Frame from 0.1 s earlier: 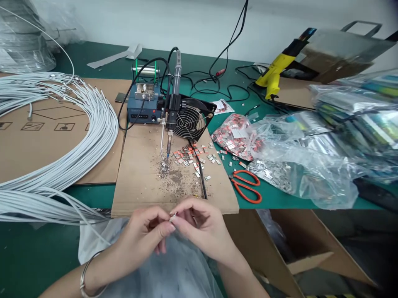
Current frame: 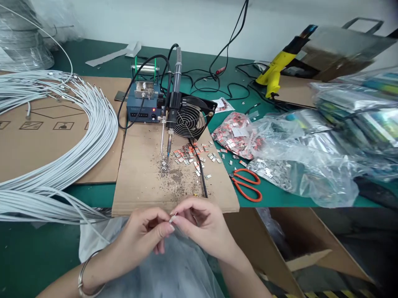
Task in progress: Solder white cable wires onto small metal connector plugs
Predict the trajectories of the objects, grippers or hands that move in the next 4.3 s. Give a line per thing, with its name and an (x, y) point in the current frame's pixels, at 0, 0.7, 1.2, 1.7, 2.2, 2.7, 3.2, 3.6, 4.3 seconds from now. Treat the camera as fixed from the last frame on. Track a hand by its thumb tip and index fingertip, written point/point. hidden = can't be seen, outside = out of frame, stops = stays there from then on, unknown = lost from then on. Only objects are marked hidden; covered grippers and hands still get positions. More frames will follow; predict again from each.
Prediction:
white cable: (170, 222) (173, 220) (175, 225) (175, 224) (171, 220) (173, 219) (173, 221) (171, 221) (137, 233)
left hand: (175, 222)/(172, 233) (181, 227)/(172, 234) (169, 227)/(174, 233) (179, 222)/(174, 235) (167, 222)/(166, 228) (173, 222)/(165, 230) (175, 223)/(167, 234) (173, 226)/(168, 234) (159, 204)/(151, 212)
right hand: (171, 216)/(169, 216) (179, 216)/(181, 223) (177, 228)/(175, 221) (178, 220)/(180, 221) (176, 218)/(177, 219) (215, 193)/(217, 207) (173, 219)/(178, 224) (172, 215)/(177, 227) (195, 151)/(195, 153)

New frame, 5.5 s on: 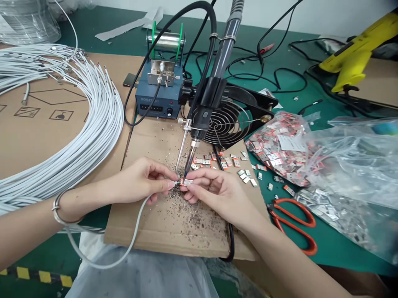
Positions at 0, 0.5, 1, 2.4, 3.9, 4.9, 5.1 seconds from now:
left hand: (177, 185)/(174, 187) (177, 184)/(176, 187) (179, 185)/(177, 188) (178, 185)/(175, 187) (177, 186)/(173, 187) (41, 63)/(44, 77) (99, 45)/(96, 60)
right hand: (185, 186)/(184, 179) (187, 184)/(185, 179) (187, 185)/(186, 181) (188, 188)/(186, 182) (187, 186)/(186, 181) (295, 30)/(273, 45) (203, 64)/(198, 61)

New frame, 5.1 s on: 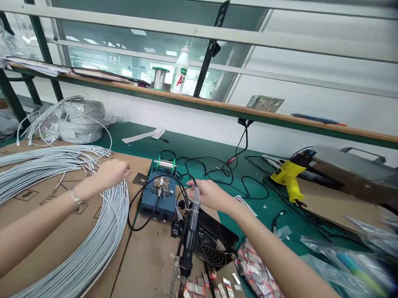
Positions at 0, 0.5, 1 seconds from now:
left hand: (130, 170)/(124, 173) (163, 166)/(160, 166) (163, 171)/(159, 175)
right hand: (190, 192)/(187, 185) (176, 196)/(174, 182) (176, 196)/(173, 184)

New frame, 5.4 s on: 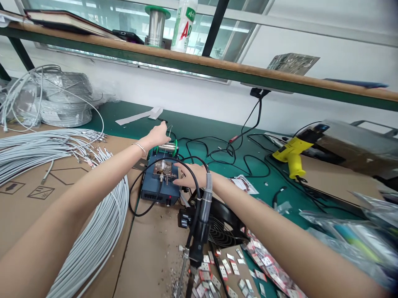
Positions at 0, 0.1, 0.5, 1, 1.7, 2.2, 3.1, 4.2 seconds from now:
left hand: (169, 140)/(165, 124) (169, 142)/(165, 128) (169, 148)/(164, 143) (167, 159)/(162, 156) (167, 158)/(161, 158) (168, 157)/(162, 156) (166, 158)/(161, 157) (166, 158)/(159, 159)

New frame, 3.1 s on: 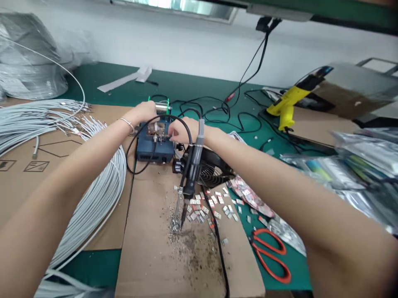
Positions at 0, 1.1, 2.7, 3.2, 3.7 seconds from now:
white cable: hidden hidden (95, 203) (121, 262) outside
green spool of solder wire: (160, 108) (158, 105) (157, 116) stops
left hand: (158, 121)/(153, 121) (158, 120)/(151, 122) (93, 204)/(78, 220) unknown
right hand: (173, 139)/(170, 136) (204, 130)/(202, 127) unknown

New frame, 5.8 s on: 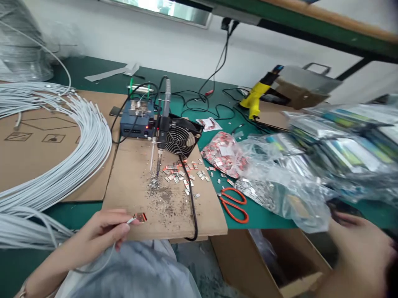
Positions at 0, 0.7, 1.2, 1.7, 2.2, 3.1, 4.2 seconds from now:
white cable: (111, 253) (99, 260) (99, 259) (99, 261) (99, 265) stops
small metal and orange connector plug: (141, 217) (130, 218) (128, 219) (126, 217) (122, 217) (118, 217) (116, 218)
left hand: (129, 224)/(139, 232) (120, 226)/(124, 243) (116, 228)/(128, 236) (115, 228)/(131, 227) (115, 228)/(129, 229) (113, 228)/(128, 228) (112, 228)/(127, 228)

